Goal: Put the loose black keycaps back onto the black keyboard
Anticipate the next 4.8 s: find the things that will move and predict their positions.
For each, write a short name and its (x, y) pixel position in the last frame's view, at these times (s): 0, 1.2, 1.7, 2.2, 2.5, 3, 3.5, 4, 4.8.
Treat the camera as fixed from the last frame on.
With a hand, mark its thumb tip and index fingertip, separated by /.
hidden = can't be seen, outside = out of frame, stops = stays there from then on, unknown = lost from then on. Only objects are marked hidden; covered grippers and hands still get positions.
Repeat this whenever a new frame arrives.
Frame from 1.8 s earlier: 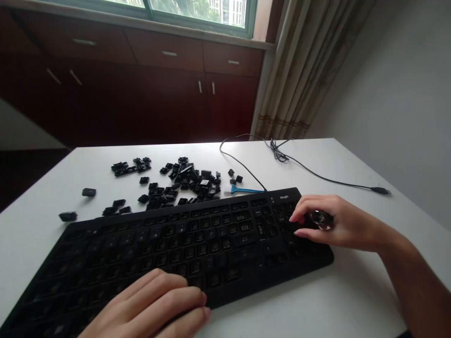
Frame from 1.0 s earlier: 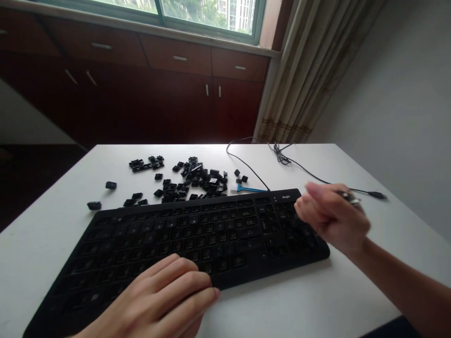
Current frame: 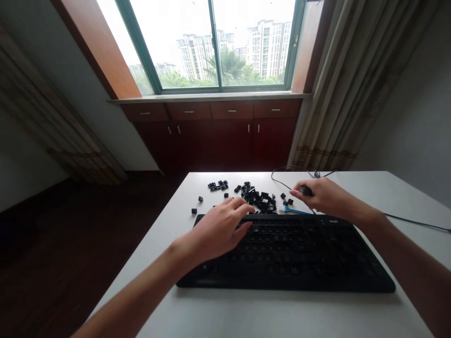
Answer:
black and metal hand tool: (307, 191) (278, 198) (283, 197) (260, 195) (259, 188) (250, 182) (254, 182) (265, 177) (274, 173)
left hand: (250, 221)/(257, 212) (231, 206)/(234, 203) (234, 203)/(237, 201) (233, 206)/(237, 204) (236, 190)/(244, 184) (241, 191)/(248, 189) (240, 192)/(243, 192) (243, 176)/(250, 175) (246, 179)/(252, 176)
right hand: (290, 194)/(296, 198) (267, 203)/(279, 206) (273, 203)/(282, 206) (257, 197)/(250, 190) (255, 192)/(255, 191) (247, 186)/(250, 182) (249, 186)/(251, 182) (249, 182)/(247, 175) (257, 178)/(257, 174)

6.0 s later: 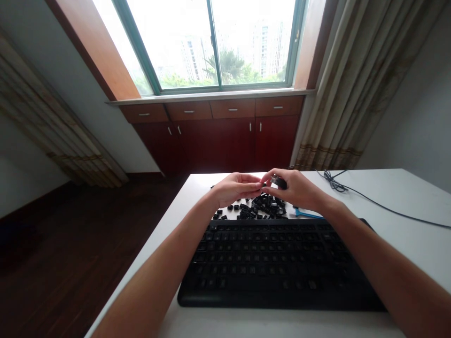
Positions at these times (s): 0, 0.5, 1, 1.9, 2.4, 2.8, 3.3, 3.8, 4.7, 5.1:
black and metal hand tool: (279, 182) (279, 186) (277, 185) (296, 183) (304, 187) (319, 182) (319, 182) (284, 197) (292, 203) (293, 209)
black keycap: (262, 187) (262, 191) (261, 191) (256, 194) (262, 203) (266, 206) (269, 210) (268, 206) hidden hidden
black keycap: hidden hidden hidden (288, 186) (297, 193) hidden hidden hidden hidden hidden
left hand: (262, 186)/(265, 184) (261, 190)/(263, 188) (261, 190)/(264, 189) (258, 203)/(265, 194) (263, 209)/(270, 201) (267, 214)/(272, 206) (267, 218)/(275, 208) (266, 211)/(272, 196) (272, 221)/(277, 209) (272, 231)/(277, 229)
right hand: (264, 190)/(263, 185) (264, 197)/(261, 190) (261, 196)/(268, 190) (288, 193)/(286, 189) (296, 197)/(296, 193) (316, 194)/(315, 191) (314, 194)/(311, 188) (276, 215)/(274, 203) (287, 220)/(288, 209) (296, 230)/(295, 222)

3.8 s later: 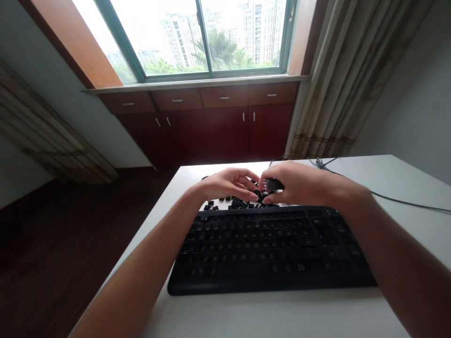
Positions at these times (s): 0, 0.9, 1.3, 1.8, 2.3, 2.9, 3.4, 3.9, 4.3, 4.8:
black and metal hand tool: (273, 185) (282, 190) (283, 197) (278, 201) (277, 201) stops
left hand: (255, 200)/(262, 184) (261, 209)/(267, 198) (262, 219)/(267, 217) (264, 222)/(265, 217) stops
right hand: (265, 203)/(264, 192) (276, 208)/(278, 197) (285, 217)/(285, 209) (282, 224)/(283, 213) (280, 227)/(278, 216) (279, 234)/(277, 221) (276, 232)/(276, 220) stops

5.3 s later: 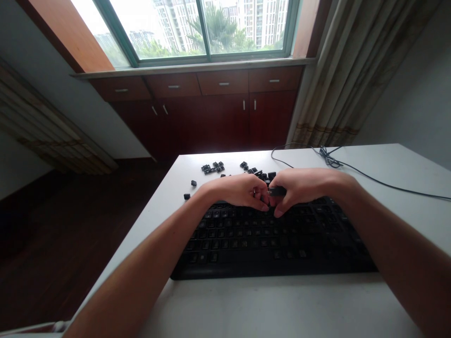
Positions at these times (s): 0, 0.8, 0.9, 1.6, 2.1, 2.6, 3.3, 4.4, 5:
black and metal hand tool: (277, 192) (285, 189) (288, 183) (289, 178) (260, 169) (246, 177) (237, 180) (287, 171) (320, 201)
black keycap: hidden hidden hidden hidden hidden hidden hidden (228, 171) (259, 193)
left hand: (269, 211)/(265, 205) (242, 192)/(239, 188) (242, 194)/(239, 190) (213, 178)/(219, 178) (222, 192)/(231, 182) (221, 194)/(233, 186) (224, 189)/(228, 186) (230, 181)/(236, 177) (257, 199)/(258, 187)
right hand: (277, 220)/(279, 207) (259, 179)/(282, 207) (257, 180)/(282, 209) (257, 174)/(281, 199) (244, 176)/(251, 176) (240, 184)/(242, 184) (231, 187)/(236, 182) (261, 173)/(265, 171) (302, 178)/(297, 188)

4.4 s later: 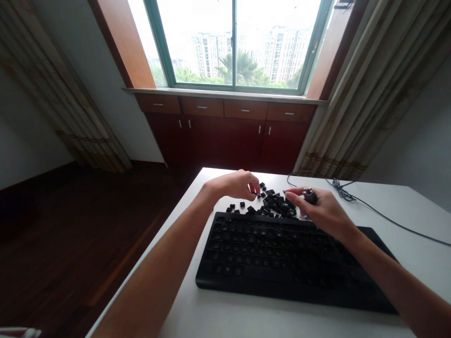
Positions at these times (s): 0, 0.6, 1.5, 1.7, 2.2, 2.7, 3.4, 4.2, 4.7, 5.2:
black and metal hand tool: (310, 197) (342, 228) (345, 235) (345, 236) (345, 238) (344, 238) (344, 240) (338, 246) stops
black keycap: (252, 189) (288, 213) (289, 221) (289, 218) hidden hidden hidden (199, 252) stops
pair of black keycaps: hidden (317, 208) (320, 211) (321, 212) (320, 213) (321, 216) (320, 217) (312, 223) stops
left hand: (254, 199)/(259, 195) (284, 218)/(283, 207) (285, 223)/(284, 217) (282, 220)/(283, 213) (291, 232)/(290, 220) (265, 212)/(260, 205) (284, 256)/(286, 248) (201, 259)/(210, 239) (248, 281)/(248, 251) (254, 280)/(257, 250)
right hand: (287, 195)/(287, 193) (325, 206)/(319, 213) (328, 208)/(321, 217) (329, 208)/(322, 219) (329, 208)/(321, 216) (327, 212)/(323, 221) (327, 215)/(324, 223) (320, 223)/(315, 228) (318, 223)/(311, 230) (318, 223)/(307, 227)

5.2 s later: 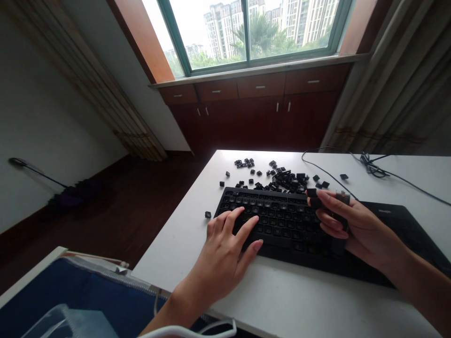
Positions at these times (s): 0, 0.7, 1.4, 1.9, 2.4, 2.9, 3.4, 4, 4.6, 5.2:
black and metal hand tool: (340, 219) (339, 220) (302, 304) (299, 297) (300, 294) (313, 282) (317, 212) (246, 195) (246, 199) (272, 173)
pair of black keycaps: (314, 197) (313, 199) (277, 282) (275, 277) (276, 277) stops
left hand: (254, 242)/(258, 219) (208, 221)/(213, 213) (261, 227)/(260, 222) (256, 222)/(262, 222) (252, 224)/(263, 223) (253, 223)/(262, 218) (246, 215)/(255, 206) (228, 184)/(236, 189) (230, 185)/(235, 188) (220, 180)/(231, 188)
right hand: (320, 194)/(309, 199) (317, 197)/(308, 202) (287, 283)/(284, 292) (290, 284)/(282, 284) (289, 286)/(280, 284) (286, 285)/(295, 281) (285, 201)/(307, 230) (225, 182)/(250, 211) (220, 193)/(249, 215) (246, 172)/(267, 190)

